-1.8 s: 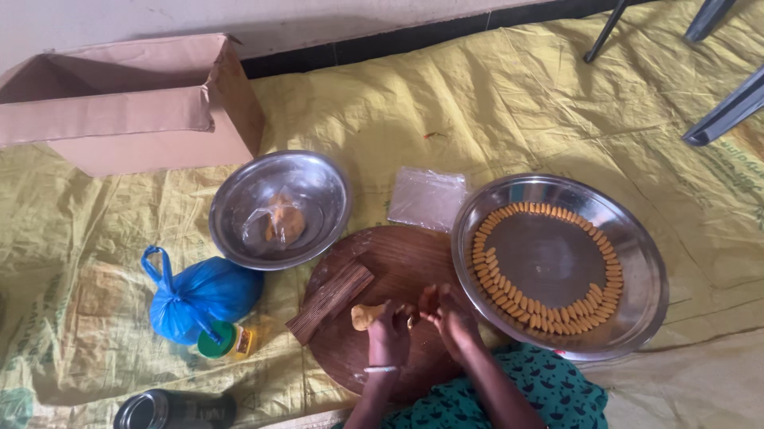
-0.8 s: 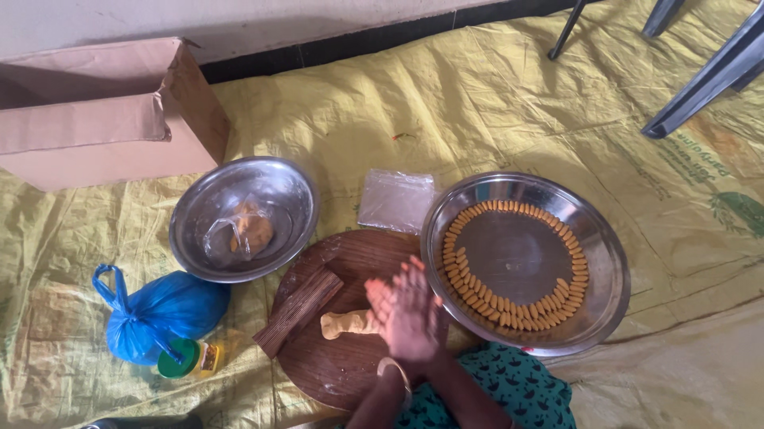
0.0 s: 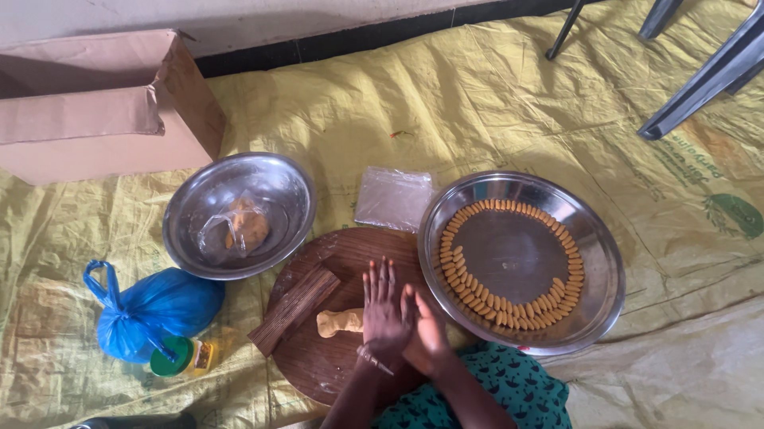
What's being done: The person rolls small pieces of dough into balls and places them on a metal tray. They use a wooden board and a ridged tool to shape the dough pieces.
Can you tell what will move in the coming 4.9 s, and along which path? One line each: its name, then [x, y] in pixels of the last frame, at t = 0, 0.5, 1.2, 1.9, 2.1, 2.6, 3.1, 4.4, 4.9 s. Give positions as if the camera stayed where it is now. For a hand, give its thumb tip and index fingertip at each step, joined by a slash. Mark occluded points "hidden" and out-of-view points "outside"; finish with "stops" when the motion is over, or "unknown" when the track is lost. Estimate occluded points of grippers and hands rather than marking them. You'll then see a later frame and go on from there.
left hand: [417, 292]/[391, 268] [422, 286]/[391, 260] [366, 287]/[353, 262] [367, 315]/[368, 304] [377, 322]/[376, 310] [378, 319]/[375, 308] [381, 325]/[376, 316] [423, 310]/[414, 279] [418, 294]/[389, 264]
right hand: [422, 288]/[381, 284] [428, 285]/[382, 283] [406, 293]/[395, 291] [393, 310]/[386, 306] [385, 332]/[381, 317] [387, 318]/[387, 309] [385, 319]/[386, 316] [440, 286]/[391, 273] [427, 290]/[381, 286]

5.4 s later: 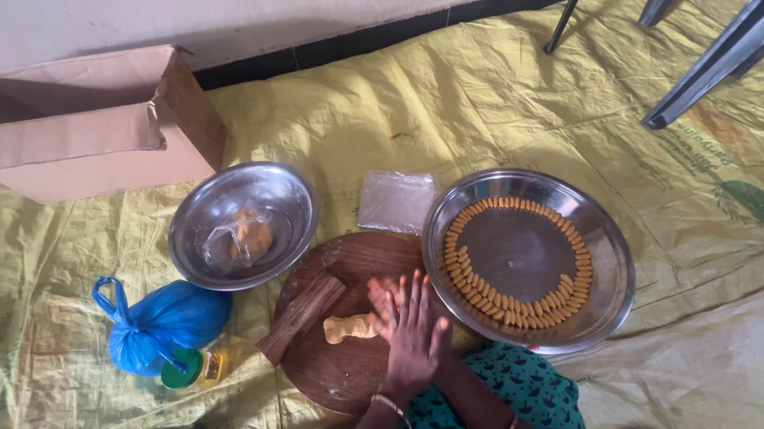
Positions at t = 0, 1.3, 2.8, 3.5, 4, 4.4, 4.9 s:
small dough ball: hidden [393, 313] [386, 310] [402, 299] [393, 302] hidden hidden
left hand: [426, 311]/[403, 280] [356, 294]/[346, 278] [382, 310]/[383, 305] [372, 314]/[367, 308] [375, 320]/[376, 313] [398, 317]/[395, 306] [420, 317]/[396, 284]
right hand: [440, 295]/[391, 285] [399, 312]/[387, 306] [390, 324]/[386, 312] [399, 306]/[398, 308] [404, 304]/[395, 305] [418, 295]/[399, 288] [422, 300]/[379, 287]

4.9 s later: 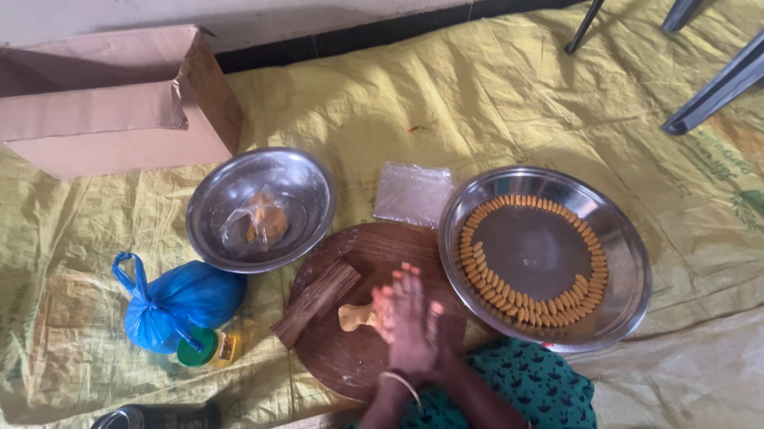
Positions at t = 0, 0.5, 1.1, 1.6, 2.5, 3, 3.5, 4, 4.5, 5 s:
large steel tray of shaped dough pieces: [546, 257] [546, 257] [546, 257] [551, 258] [578, 260] stops
small dough ball: hidden hidden [426, 259] [430, 250] [437, 234] [407, 262] stops
small dough ball: hidden hidden hidden hidden hidden hidden hidden [401, 323] [400, 319] [412, 271]
left hand: [431, 311]/[408, 277] [425, 308]/[405, 273] [371, 293]/[364, 279] [399, 327]/[388, 305] [397, 330]/[386, 308] [397, 331]/[388, 305] [394, 314]/[385, 299] [396, 310]/[388, 300] [395, 315]/[387, 303] [457, 362]/[446, 359]
right hand: [433, 294]/[390, 279] [427, 297]/[391, 289] [439, 283]/[431, 280] [442, 239]/[431, 223] [448, 243]/[431, 235] [409, 265]/[407, 256] [401, 298]/[394, 307] [406, 321]/[396, 309] [398, 316]/[404, 314] [425, 271]/[412, 273]

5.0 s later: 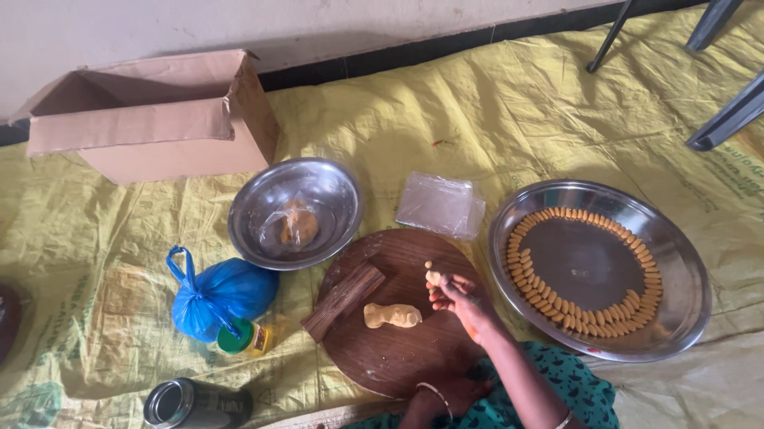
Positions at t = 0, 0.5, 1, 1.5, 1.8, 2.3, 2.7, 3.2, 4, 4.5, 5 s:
small dough ball: [433, 278] hidden hidden hidden hidden hidden hidden hidden hidden [413, 315] [417, 313]
left hand: [477, 370]/[465, 367] [407, 301]/[412, 290] [437, 308]/[413, 273] [418, 312]/[410, 275] [457, 312]/[443, 275] [464, 322]/[454, 277] [457, 295]/[427, 263] [454, 308]/[433, 271] [401, 299]/[383, 282] [406, 316]/[406, 312] [412, 314]/[412, 308]
right hand: [446, 278]/[433, 280] [420, 312]/[412, 301] [448, 299]/[416, 297] [472, 293]/[419, 278] [463, 293]/[416, 279] [474, 301]/[421, 275] [459, 294]/[408, 281] [464, 289]/[417, 275] [417, 310]/[401, 309] [417, 315]/[410, 307] [417, 325]/[412, 308]

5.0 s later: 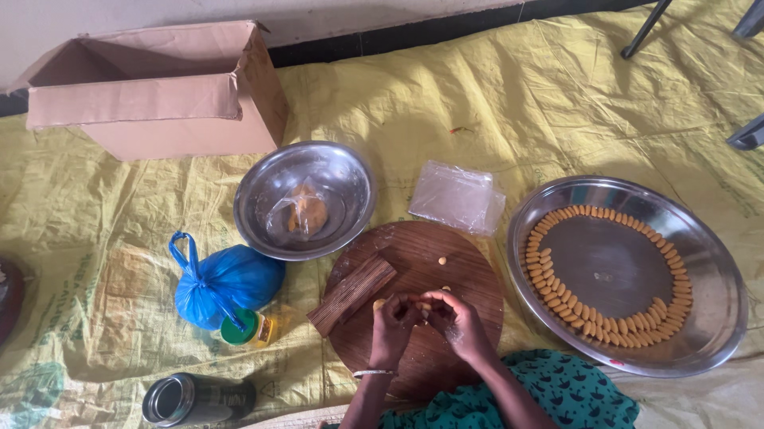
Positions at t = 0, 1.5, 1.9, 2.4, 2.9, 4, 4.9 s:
ridged wooden tool: [352, 293] [352, 293] [352, 293] [352, 293] [349, 285] [366, 298] [366, 301]
small dough ball: [425, 307] hidden hidden [422, 308] [463, 312] [383, 299] [385, 299]
left hand: [420, 308]/[419, 301] [372, 297]/[415, 278] [353, 296]/[374, 267] [371, 282]/[346, 263] [338, 294]/[323, 281] [363, 295]/[363, 283] [365, 297]/[367, 285]
right hand: [424, 319]/[420, 301] [406, 300]/[398, 268] [366, 320]/[370, 274] [432, 308]/[420, 302] [467, 313]/[461, 300] [385, 300]/[384, 294] [383, 298]/[389, 298]

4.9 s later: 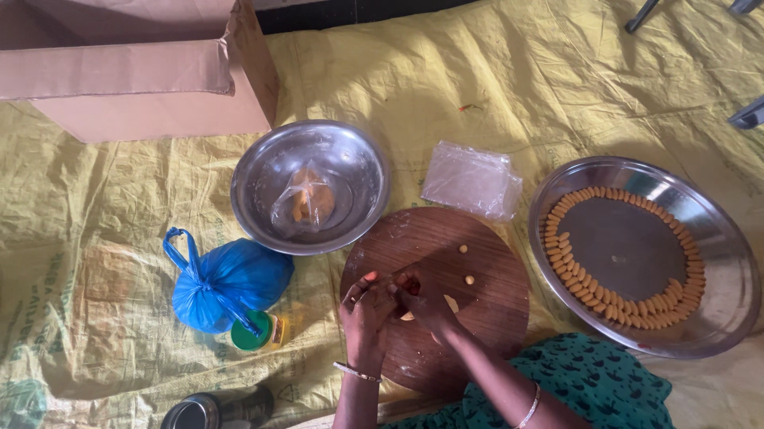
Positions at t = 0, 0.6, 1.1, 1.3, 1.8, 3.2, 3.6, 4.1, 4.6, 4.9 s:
small dough ball: [469, 280] [469, 280] [469, 280] [469, 280] [469, 279] [398, 288] [404, 284] [413, 279] [420, 283] [425, 280]
small dough ball: [394, 288] [402, 285] [408, 280] [411, 275] [464, 270] stops
right hand: [392, 287]/[397, 286] [403, 281]/[407, 280] [414, 273]/[414, 274] [413, 273]/[413, 274] [480, 283]/[470, 266] [400, 285]/[405, 284] [407, 279]/[412, 280] [417, 272]/[413, 273] [424, 281]/[426, 272] [430, 272]/[429, 273]

